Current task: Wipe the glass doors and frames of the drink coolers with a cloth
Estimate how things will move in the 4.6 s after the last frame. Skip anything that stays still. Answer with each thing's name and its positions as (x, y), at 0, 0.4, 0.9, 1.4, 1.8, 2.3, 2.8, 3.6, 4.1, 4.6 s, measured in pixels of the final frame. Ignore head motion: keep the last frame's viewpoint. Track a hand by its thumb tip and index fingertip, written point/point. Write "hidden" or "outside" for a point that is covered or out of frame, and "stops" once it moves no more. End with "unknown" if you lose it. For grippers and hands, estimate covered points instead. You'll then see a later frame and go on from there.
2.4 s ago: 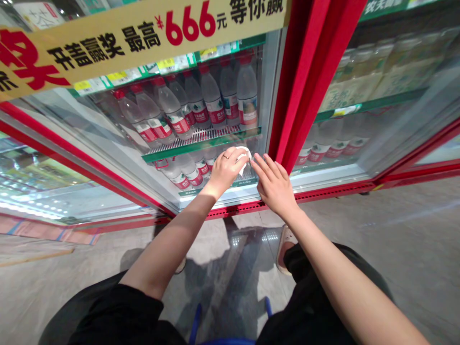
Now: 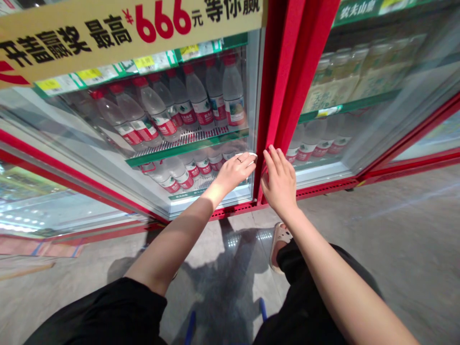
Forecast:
white cloth: (248, 157) (246, 169) (241, 168) (240, 171) (238, 177) (230, 179) (219, 181) (207, 180) (202, 176) (200, 180)
left hand: (250, 166)/(252, 167) (249, 176)/(251, 176) (246, 174)/(248, 174) (244, 177)/(247, 177) (241, 181)/(243, 183) (230, 184)/(236, 183) (218, 186)/(225, 185) (199, 191)/(213, 184) (197, 188)/(209, 177) (193, 190)/(206, 181)
right hand: (266, 174)/(263, 149) (266, 174)/(264, 149) (267, 174)/(264, 148) (264, 177)/(260, 152) (262, 179)/(257, 154) (258, 183)/(251, 162) (244, 184)/(235, 171) (231, 189)/(220, 178) (234, 184)/(222, 170) (234, 186)/(222, 173)

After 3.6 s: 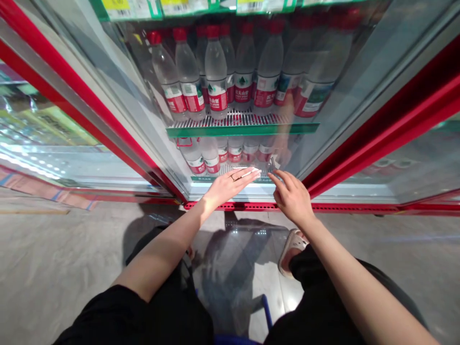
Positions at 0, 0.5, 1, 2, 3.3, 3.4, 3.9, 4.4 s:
white cloth: (251, 172) (249, 167) (244, 170) (232, 166) (220, 167) (211, 164) (205, 163) (198, 168)
left hand: (239, 182)/(256, 178) (239, 178)/(257, 170) (233, 179)/(252, 174) (219, 176)/(239, 169) (208, 178)/(226, 171) (201, 177)/(218, 167) (197, 176)/(214, 166) (188, 179)/(203, 171)
right hand: (277, 189)/(267, 174) (283, 184)/(277, 166) (283, 186)/(275, 170) (275, 187)/(266, 173) (263, 190)/(253, 178) (262, 190)/(252, 178) (251, 191)/(239, 179) (237, 191)/(223, 178)

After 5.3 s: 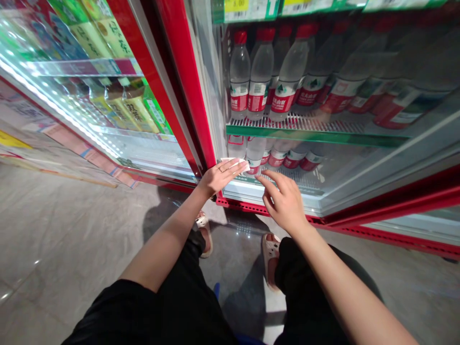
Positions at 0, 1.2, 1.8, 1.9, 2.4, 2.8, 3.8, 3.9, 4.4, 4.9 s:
white cloth: (240, 165) (224, 168) (225, 163) (226, 168) (235, 168) (238, 163) (248, 164) (245, 161) (254, 163) (256, 165)
left hand: (230, 175)/(245, 168) (214, 176)/(228, 165) (213, 172)/(227, 158) (216, 178)/(232, 164) (222, 176)/(240, 165) (224, 172)/(242, 160) (234, 170)/(253, 163) (229, 167)/(248, 159) (242, 173)/(262, 165) (240, 174)/(260, 166)
right hand: (266, 191)/(255, 177) (252, 192)/(242, 182) (249, 194)/(238, 183) (250, 193)/(240, 183) (252, 192)/(242, 183) (252, 192)/(242, 183) (256, 190)/(248, 182) (256, 189)/(248, 181) (260, 189)/(251, 180) (269, 185)/(260, 176)

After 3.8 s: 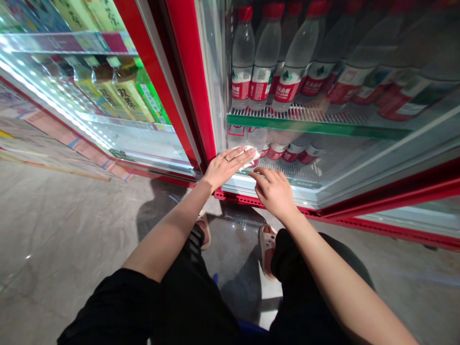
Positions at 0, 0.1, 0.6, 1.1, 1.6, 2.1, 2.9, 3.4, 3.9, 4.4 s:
white cloth: (249, 155) (245, 153) (256, 155) (257, 157) (259, 159) (264, 152) (268, 168) (267, 168) (275, 167) (280, 167)
left hand: (234, 162)/(254, 155) (230, 159)/(250, 150) (243, 165)/(263, 156) (240, 165)/(262, 157) (244, 168)/(264, 162) (250, 162)/(273, 152) (250, 171)/(270, 170) (254, 172)/(273, 170) (259, 172)/(280, 169) (265, 174)/(286, 172)
right hand: (257, 182)/(249, 174) (258, 181)/(249, 173) (261, 181)/(252, 172) (270, 177)/(262, 167) (278, 178)/(270, 170) (288, 189)/(279, 181) (292, 192)/(283, 185) (302, 189)/(293, 182) (310, 193)/(300, 184) (325, 194)/(314, 185)

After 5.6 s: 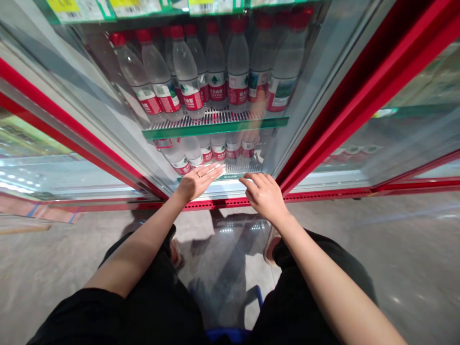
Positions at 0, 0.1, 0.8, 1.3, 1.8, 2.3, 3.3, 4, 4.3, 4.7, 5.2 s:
white cloth: (217, 170) (219, 168) (222, 166) (234, 164) (242, 162) (251, 160) (268, 156) (282, 150) (271, 164) (271, 162) (273, 158)
left hand: (208, 178)/(223, 171) (211, 179)/(225, 170) (210, 176)/(228, 167) (224, 173)/(241, 164) (231, 171)/(248, 166) (239, 169)/(258, 161) (254, 166)/(275, 155) (274, 165)/(293, 154) (269, 173)/(278, 169) (272, 171)/(280, 166) (267, 168)/(282, 164)
right hand: (248, 186)/(239, 180) (249, 185)/(239, 179) (244, 185)/(235, 179) (251, 178)/(241, 172) (261, 176)/(253, 173) (285, 174)/(277, 161) (308, 165)/(299, 153) (315, 165)/(308, 152) (315, 164)/(307, 151) (311, 165)/(303, 153) (306, 164)/(296, 156)

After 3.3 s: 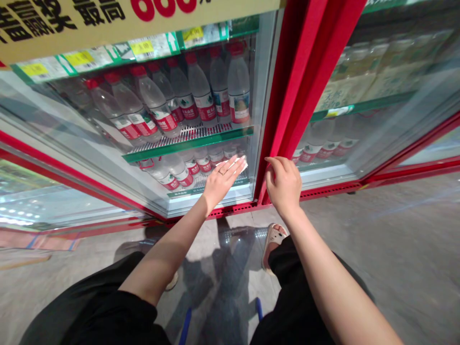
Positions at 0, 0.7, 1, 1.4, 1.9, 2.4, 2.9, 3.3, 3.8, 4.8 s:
white cloth: (239, 165) (251, 158) (246, 171) (246, 169) (245, 166) (234, 180) (245, 165) (226, 182) (208, 183) (235, 176)
left hand: (228, 175)/(244, 163) (246, 172)/(262, 160) (245, 180)/(255, 175) (247, 178)/(256, 172) (240, 176)/(254, 170) (228, 188)/(243, 184) (238, 174)/(253, 168) (219, 189)/(233, 186) (199, 191)/(214, 187) (229, 185)/(239, 181)
right hand: (271, 169)/(263, 159) (277, 169)/(270, 157) (277, 168)/(269, 156) (274, 169)/(266, 158) (269, 169)/(261, 162) (279, 166)/(270, 160) (286, 164)/(280, 153) (271, 169)/(263, 156) (253, 172)/(244, 158) (252, 168)/(243, 153)

